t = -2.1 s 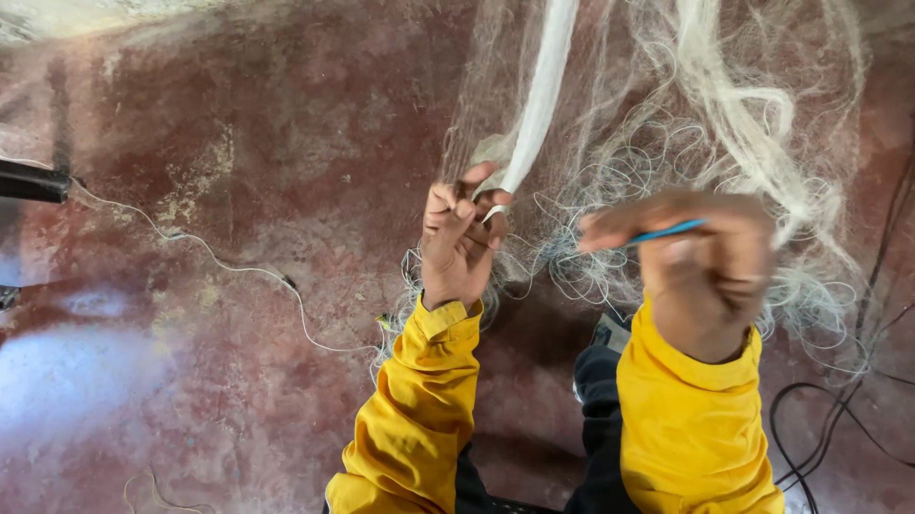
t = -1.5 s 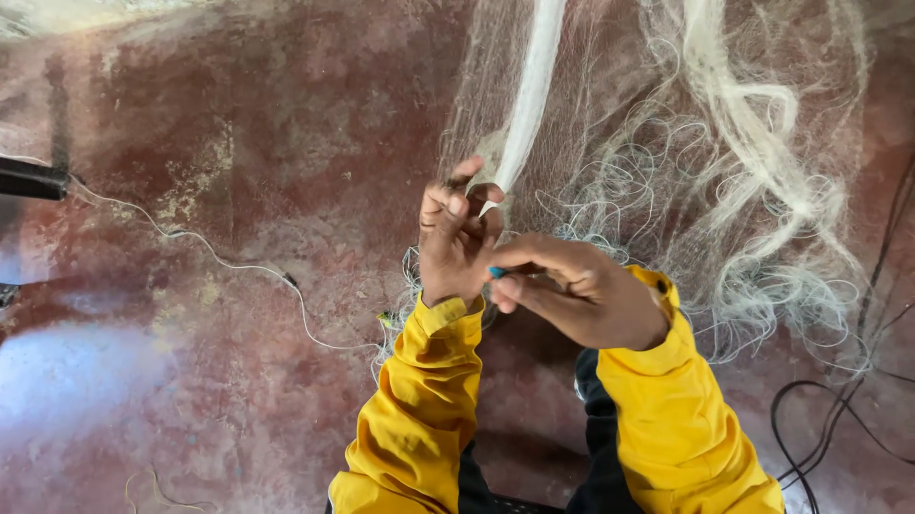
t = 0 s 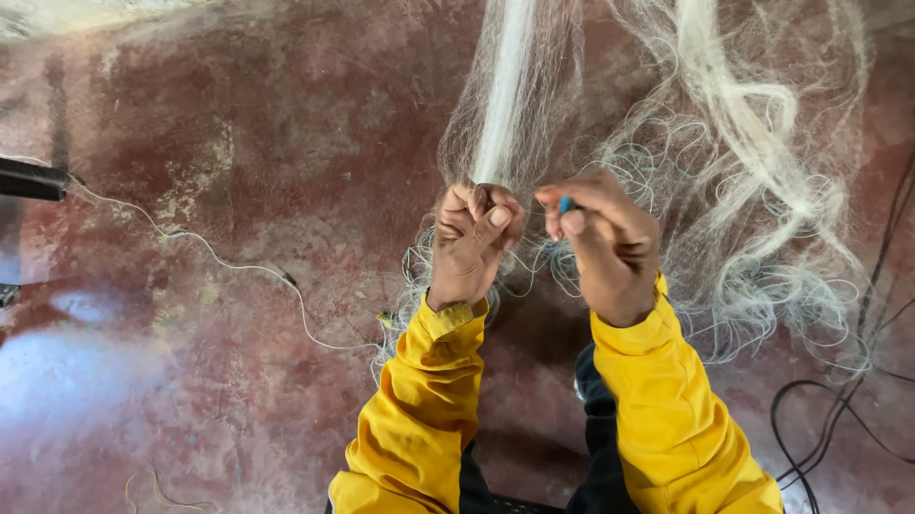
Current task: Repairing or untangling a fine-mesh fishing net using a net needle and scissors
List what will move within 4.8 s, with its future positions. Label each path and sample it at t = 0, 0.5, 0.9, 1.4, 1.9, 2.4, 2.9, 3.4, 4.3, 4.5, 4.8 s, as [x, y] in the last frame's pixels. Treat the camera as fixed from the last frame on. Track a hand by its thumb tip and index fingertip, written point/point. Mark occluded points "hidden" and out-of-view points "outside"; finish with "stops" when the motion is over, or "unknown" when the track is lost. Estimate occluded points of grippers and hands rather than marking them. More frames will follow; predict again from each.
blue net needle: [565, 207] [626, 227] [630, 184] [592, 216] [573, 232] [574, 236] [521, 240] [526, 210] [536, 196] stops
left hand: [502, 210]/[475, 218] [481, 214]/[468, 218] [482, 216]/[471, 214] [486, 209]/[474, 216] [486, 205]/[471, 210] [486, 206]/[464, 215] [504, 211]/[467, 218] [483, 198]/[473, 218] [511, 195]/[500, 229] [511, 192]/[499, 228] [489, 186]/[487, 220]
right hand: [568, 217]/[546, 199] [668, 241]/[649, 218] [650, 196]/[623, 174] [560, 219]/[548, 203] [539, 229]/[522, 218] [536, 238]/[524, 227] [530, 243]/[506, 231] [537, 217]/[519, 189] [534, 201]/[519, 181] [528, 192]/[514, 185] [546, 225]/[538, 218]

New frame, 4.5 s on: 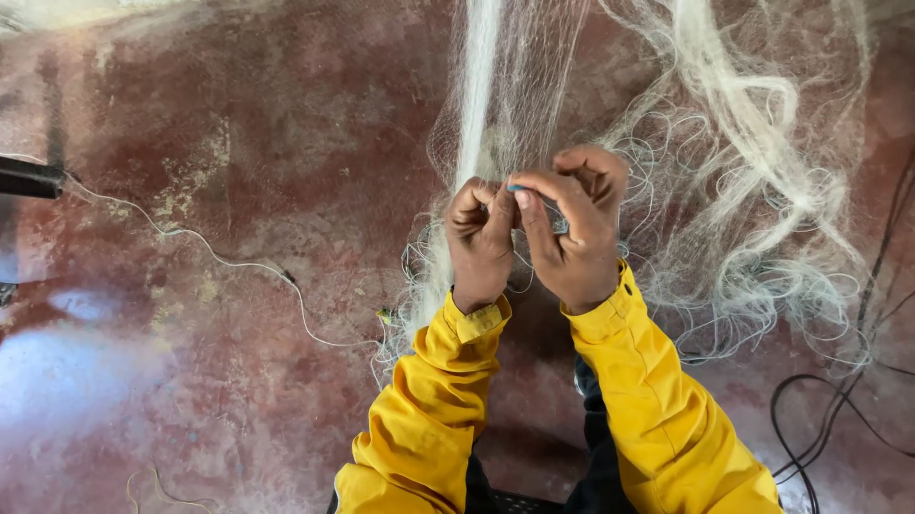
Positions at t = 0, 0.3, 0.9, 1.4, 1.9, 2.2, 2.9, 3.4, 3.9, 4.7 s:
blue net needle: [535, 200] [534, 198] [477, 246] [521, 313] [654, 289] [623, 353] [506, 336] [548, 368] [535, 192] [547, 189]
white fine-mesh fishing net: [478, 154] [476, 151] [482, 148] [484, 148] [483, 146] [483, 146] [482, 135] [483, 143] [472, 146] [473, 148]
left hand: [511, 188]/[499, 225] [488, 182]/[487, 217] [497, 187]/[481, 203] [490, 180]/[478, 210] [500, 184]/[473, 210] [506, 183]/[474, 213] [457, 196]/[439, 201] [505, 196]/[469, 215] [485, 184]/[476, 220] [502, 185]/[499, 225]
right hand: [528, 188]/[515, 181] [547, 222]/[539, 215] [468, 300]/[452, 293] [545, 338]/[528, 338] [716, 300]/[730, 274] [657, 358]/[660, 353] [520, 340]/[500, 333] [561, 368]/[548, 368] [542, 188]/[533, 177] [542, 190]/[530, 174]

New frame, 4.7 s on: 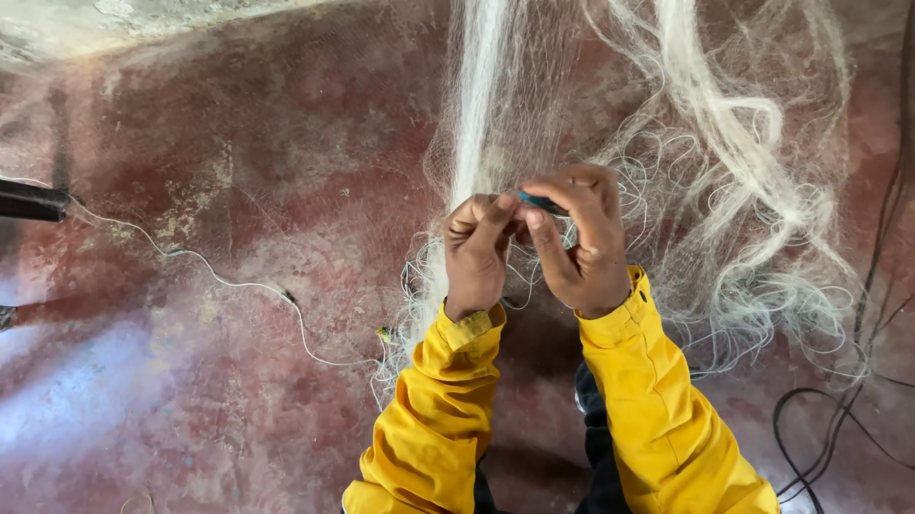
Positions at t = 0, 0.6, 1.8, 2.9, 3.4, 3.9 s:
blue net needle: [540, 203] [597, 202] [565, 204] [549, 262] [492, 345] [523, 225]
left hand: [497, 200]/[495, 239] [512, 192]/[495, 245] [500, 195]/[489, 233] [476, 190]/[467, 224] [500, 190]/[456, 230] [485, 192]/[479, 215]
right hand: [536, 204]/[524, 189] [606, 206]/[584, 197] [546, 201]/[553, 194] [566, 260]/[535, 264] [513, 339]/[478, 339] [526, 227]/[528, 207]

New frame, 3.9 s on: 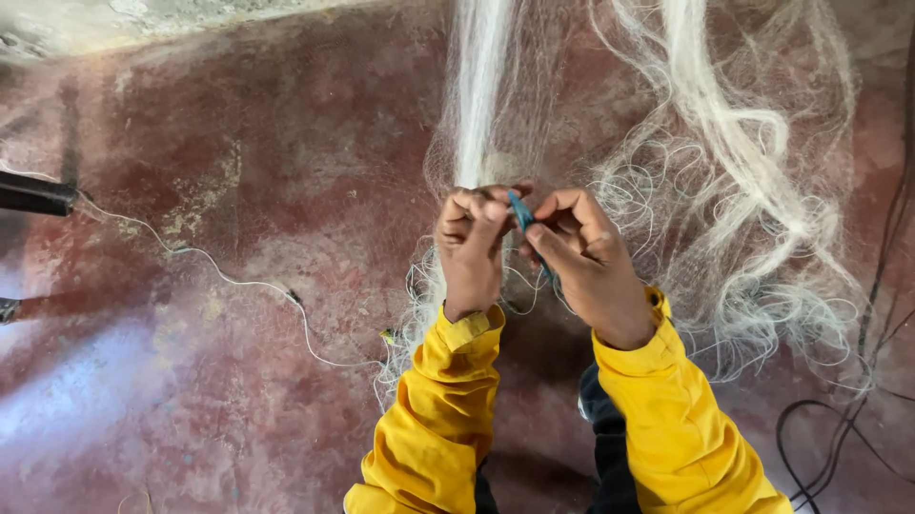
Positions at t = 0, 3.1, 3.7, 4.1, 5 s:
blue net needle: [530, 231] [498, 229] [506, 226] [509, 216] [521, 215]
small red-handled scissors: hidden outside [590, 233] [582, 211] [595, 211]
white fine-mesh fishing net: [472, 163] [421, 206] [433, 205] [441, 201] [450, 203]
left hand: [494, 198]/[487, 221] [484, 193]/[475, 212] [498, 201]/[493, 230] [507, 202]/[498, 230] [518, 201]/[509, 230]
right hand: [534, 233]/[536, 214] [742, 513]/[734, 482] [589, 252]/[594, 216] [601, 229]/[591, 191] [611, 226]/[603, 193]

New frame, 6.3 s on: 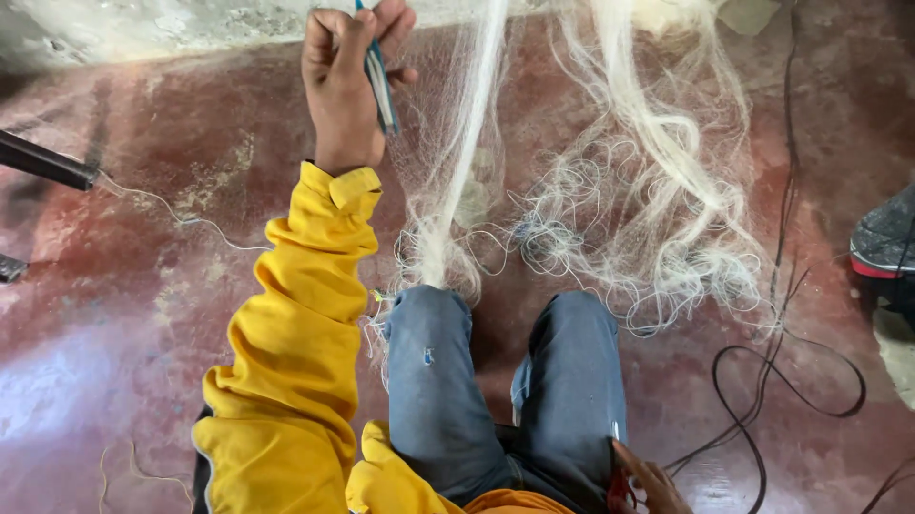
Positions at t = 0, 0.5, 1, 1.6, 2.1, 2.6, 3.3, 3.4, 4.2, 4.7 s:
blue net needle: [376, 69] [356, 54] [377, 45] [384, 55] [397, 53] [412, 62] [431, 69] [444, 75] [478, 120] [489, 132]
small red-handled scissors: [618, 474] [614, 457] [618, 460] [623, 422] [623, 470] [629, 453] [628, 432] [631, 435] hidden hidden
white fine-mesh fishing net: [460, 157] [465, 156] [469, 152] [464, 155] [478, 153] [472, 147] [487, 138] [483, 136] [455, 75] [462, 89]
left hand: [364, 24]/[352, 39] outside outside/[344, 10] outside/[348, 12] [383, 1]/[367, 18] [397, 14]/[384, 31] [419, 22]/[402, 42] [431, 26]/[415, 44] [467, 82]/[455, 99] [477, 101]/[468, 122]
right hand: [617, 502]/[621, 447] [612, 473]/[612, 432] [616, 461]/[616, 426] [615, 421]/[624, 388] [623, 467]/[621, 441] [622, 447]/[626, 427] [607, 427]/[624, 409] [604, 425]/[625, 408] [600, 332]/[595, 312] [492, 152]/[495, 134]

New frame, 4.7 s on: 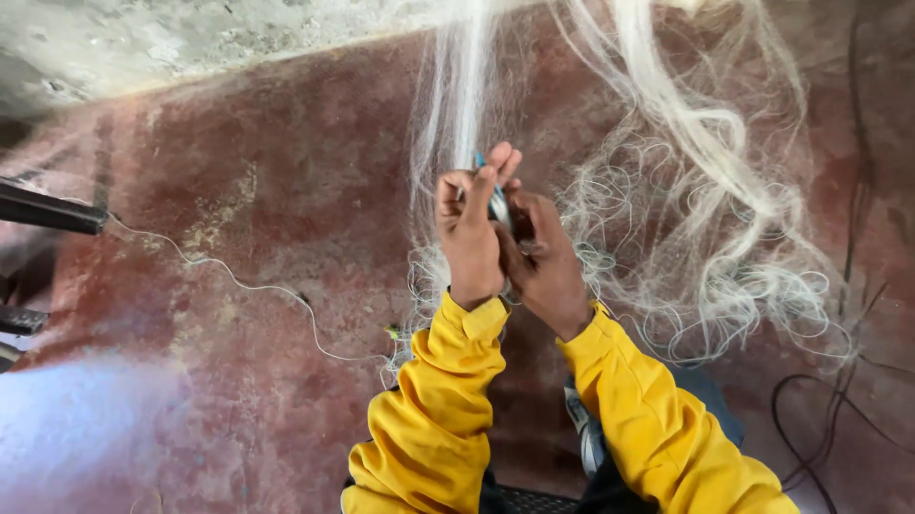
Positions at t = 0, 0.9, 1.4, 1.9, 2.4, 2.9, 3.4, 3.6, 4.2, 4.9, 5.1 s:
blue net needle: [495, 197] [487, 195] [538, 271] [516, 303] [513, 302] [483, 306] [494, 288] [557, 225] [513, 230] [527, 270] [542, 256]
white fine-mesh fishing net: [459, 150] [493, 146] [461, 179] [464, 178] [459, 182] [452, 166] [477, 169] [482, 173] [466, 182] [455, 178] [456, 184]
left hand: [478, 162]/[470, 187] [352, 156]/[358, 145] [338, 150]/[344, 152] [340, 159]/[345, 154] [366, 162]/[353, 153] [472, 212]/[454, 191] [447, 200]/[454, 189] [401, 194]/[414, 180] [356, 194]/[370, 172] [378, 182]/[367, 161] [373, 180]/[364, 160]
right hand: [499, 222]/[502, 200] [474, 206]/[453, 185] [523, 278]/[502, 268] [511, 313]/[488, 288] [508, 308]/[487, 285] [474, 314]/[458, 281] [484, 285]/[455, 260] [537, 220]/[504, 218] [497, 236]/[476, 231] [511, 280]/[496, 290] [522, 262]/[504, 274]

